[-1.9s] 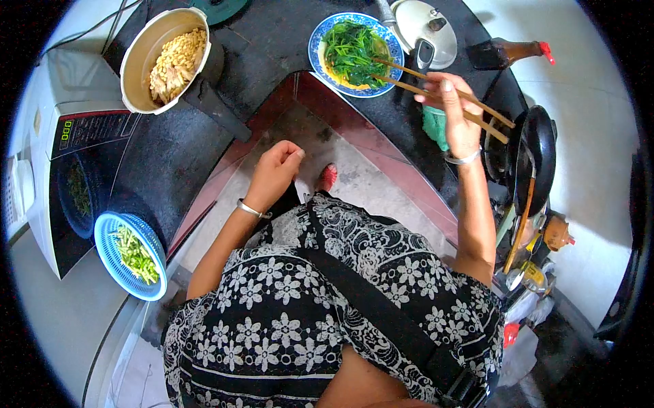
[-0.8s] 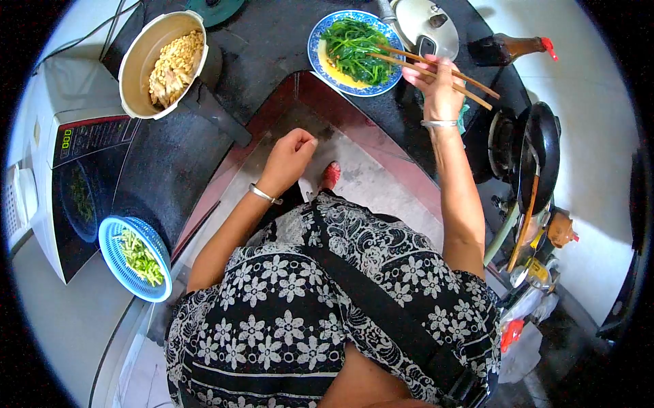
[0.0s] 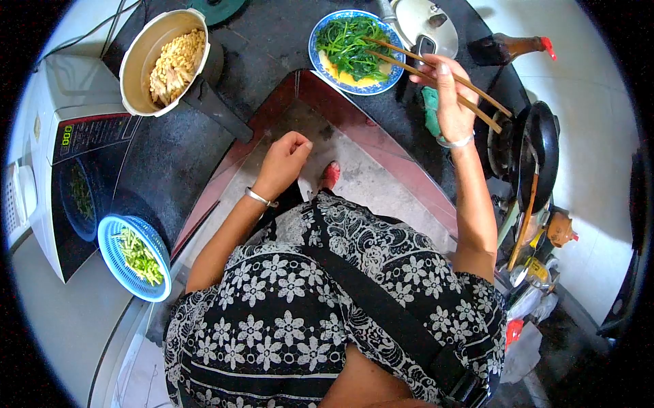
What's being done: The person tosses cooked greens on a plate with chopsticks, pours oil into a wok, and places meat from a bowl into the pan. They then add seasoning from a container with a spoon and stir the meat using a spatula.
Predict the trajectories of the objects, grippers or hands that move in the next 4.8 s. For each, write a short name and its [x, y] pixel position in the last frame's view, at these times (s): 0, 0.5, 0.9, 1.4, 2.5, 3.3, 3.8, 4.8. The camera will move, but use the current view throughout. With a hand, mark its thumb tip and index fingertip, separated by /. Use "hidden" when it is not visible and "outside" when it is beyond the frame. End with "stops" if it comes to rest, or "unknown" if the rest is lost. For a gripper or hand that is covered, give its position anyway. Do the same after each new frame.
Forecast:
pair of wooden chopsticks: [439, 81] [436, 86] [428, 82] [437, 69] [400, 60] [442, 90] [450, 91] [436, 86]
cooked leafy greens: [353, 47] [355, 46] [358, 46] [356, 47] [349, 47] [382, 54] [363, 52] [353, 51]
right hand: [443, 65]/[425, 58] [439, 70]/[422, 72] [426, 64]/[411, 67] [438, 54]/[424, 56] [390, 44]/[377, 45] [441, 75]/[425, 67] [458, 80]/[442, 72] [448, 73]/[429, 70]

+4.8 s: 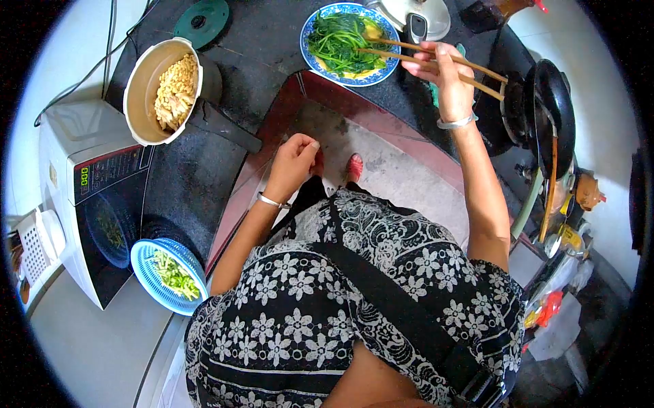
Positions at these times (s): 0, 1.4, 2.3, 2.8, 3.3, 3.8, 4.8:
pair of wooden chopsticks: [434, 61] [433, 41] [434, 59] [384, 99] [440, 49] [432, 41] [456, 46]
right hand: [444, 46]/[424, 46] [449, 33]/[431, 32] [429, 39]/[412, 39] [374, 103]/[370, 86] [444, 34]/[428, 29] [429, 24]/[412, 30] [466, 28]/[444, 29]

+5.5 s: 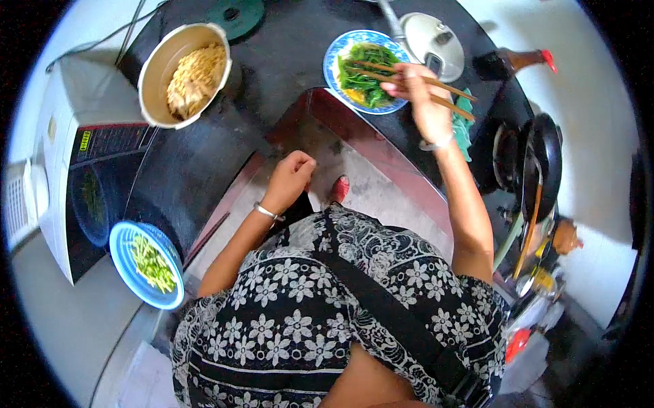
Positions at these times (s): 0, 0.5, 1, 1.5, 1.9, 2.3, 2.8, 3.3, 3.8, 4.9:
pair of wooden chopsticks: [411, 85] [422, 124] [480, 207] [460, 177] [546, 271] [547, 300] [515, 249] [505, 236] stops
cooked leafy greens: [368, 71] [426, 87] [448, 85] stops
cooking oil bottle with yellow label: [544, 283] [544, 283] [544, 283] [544, 283] [544, 283] [544, 283] [544, 283] [525, 263] [529, 274] [499, 132]
gold oil bottle cap: hidden hidden hidden [573, 266] [573, 266] [573, 266] [573, 266] [573, 266] [573, 266] [552, 68]
left hand: [313, 163]/[312, 166] [336, 161]/[337, 167] [458, 193]/[455, 199] [495, 151]/[499, 164] [512, 165]/[503, 175] [525, 190]/[520, 192] [506, 203]/[502, 205] [482, 101]/[476, 110] [462, 132]/[453, 137] [553, 73]/[557, 66]
right hand: [412, 70]/[396, 69] [436, 121]/[436, 112] [506, 221]/[509, 208] [504, 211]/[519, 203] [546, 257]/[552, 255] [537, 295]/[537, 296] [503, 248]/[505, 248] [555, 248]/[558, 251] [553, 274]/[550, 276] [555, 128]/[555, 132]

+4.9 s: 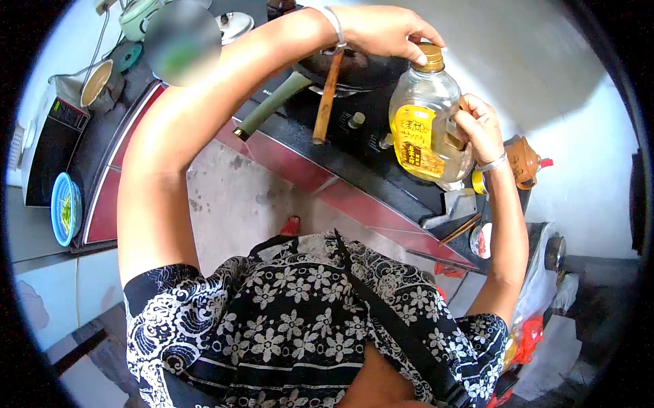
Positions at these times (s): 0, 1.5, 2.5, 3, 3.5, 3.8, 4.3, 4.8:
cooking oil bottle with yellow label: [428, 124] [448, 133] [451, 131] [454, 132] [456, 132] [458, 132] [462, 131] [476, 116]
gold oil bottle cap: [428, 56] [247, 90] [222, 135] [223, 138] [225, 141] [225, 141] [226, 140] [251, 110]
left hand: [428, 64]/[437, 50] [244, 65]/[239, 88] [215, 116]/[214, 136] [214, 119]/[215, 138] [216, 121]/[216, 141] [217, 122]/[215, 141] [215, 119]/[217, 138] [228, 85]/[227, 106]
right hand: [456, 115]/[458, 120] [445, 101]/[449, 104] [444, 103]/[449, 102] [446, 103]/[452, 99] [448, 104]/[454, 99] [451, 103]/[456, 99] [458, 101]/[464, 99] [499, 96]/[500, 103]

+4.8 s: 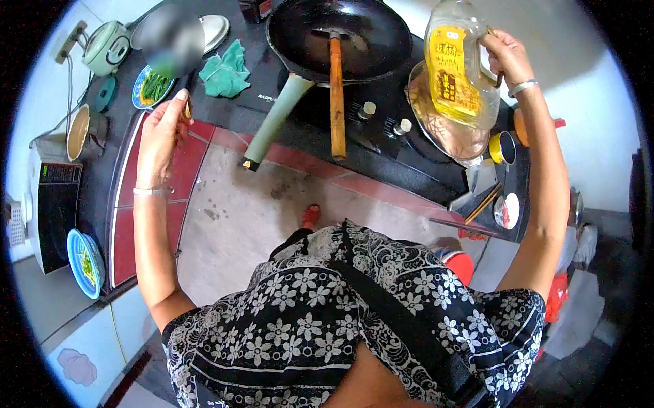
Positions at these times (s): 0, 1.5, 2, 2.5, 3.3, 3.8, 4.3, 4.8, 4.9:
cooking oil bottle with yellow label: [461, 61] hidden [504, 136] [528, 169] [549, 189] stops
gold oil bottle cap: [187, 108] hidden [581, 169] stops
black wok with green handle: [338, 38] [338, 38] [338, 38] [338, 38] [314, 15] [335, 22] [345, 25] [336, 24] [336, 24]
round metal stove knob: [368, 109] [368, 109] [368, 109] [368, 109] [368, 109] [358, 98] [368, 106] [357, 98] [356, 96]

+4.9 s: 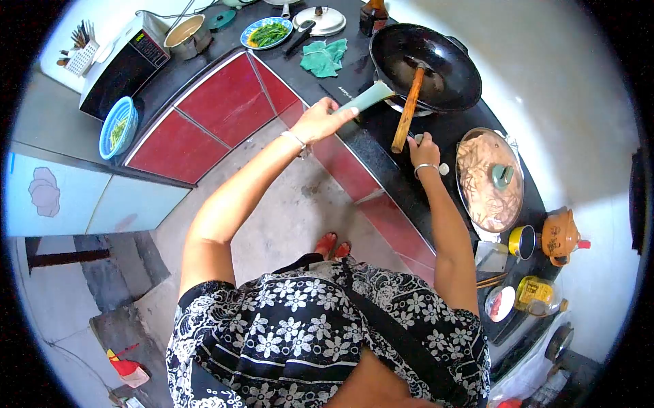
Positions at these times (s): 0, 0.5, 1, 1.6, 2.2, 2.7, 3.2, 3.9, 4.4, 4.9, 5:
metal spatula with wooden handle: [412, 98] [412, 98] [412, 98] [412, 98] [540, 172] [593, 150] [608, 142] [560, 130] [511, 94] [495, 71] [494, 67]
dark sauce bottle with red cap: [374, 15] [374, 15] [374, 15] [374, 15] [480, 28] [463, 27] [477, 30] [369, 77] [310, 101] [289, 96] [286, 93]
black wok with green handle: [425, 67] [555, 121] stops
round metal stove knob: [418, 139] [541, 182] [541, 182] [541, 182] [541, 182] [541, 182] [541, 182] hidden hidden hidden hidden
left hand: [351, 112]/[334, 115] [255, 164]/[250, 172] [274, 173]/[264, 164] [428, 55]/[419, 49] [492, 30]/[473, 4] [485, 15]/[470, 6] [506, 16]/[493, 3] [444, 50]/[433, 40] [391, 64]/[365, 59] [371, 55]/[347, 56] [367, 54]/[342, 55]
right hand: [411, 137]/[424, 137] [437, 141]/[440, 143] [483, 106]/[479, 106] [559, 196]/[561, 177] [536, 218]/[537, 204] [597, 208]/[588, 201] [618, 214]/[603, 199] [619, 191]/[598, 166] [613, 169]/[586, 145] [614, 157]/[589, 141] [614, 158]/[588, 143]

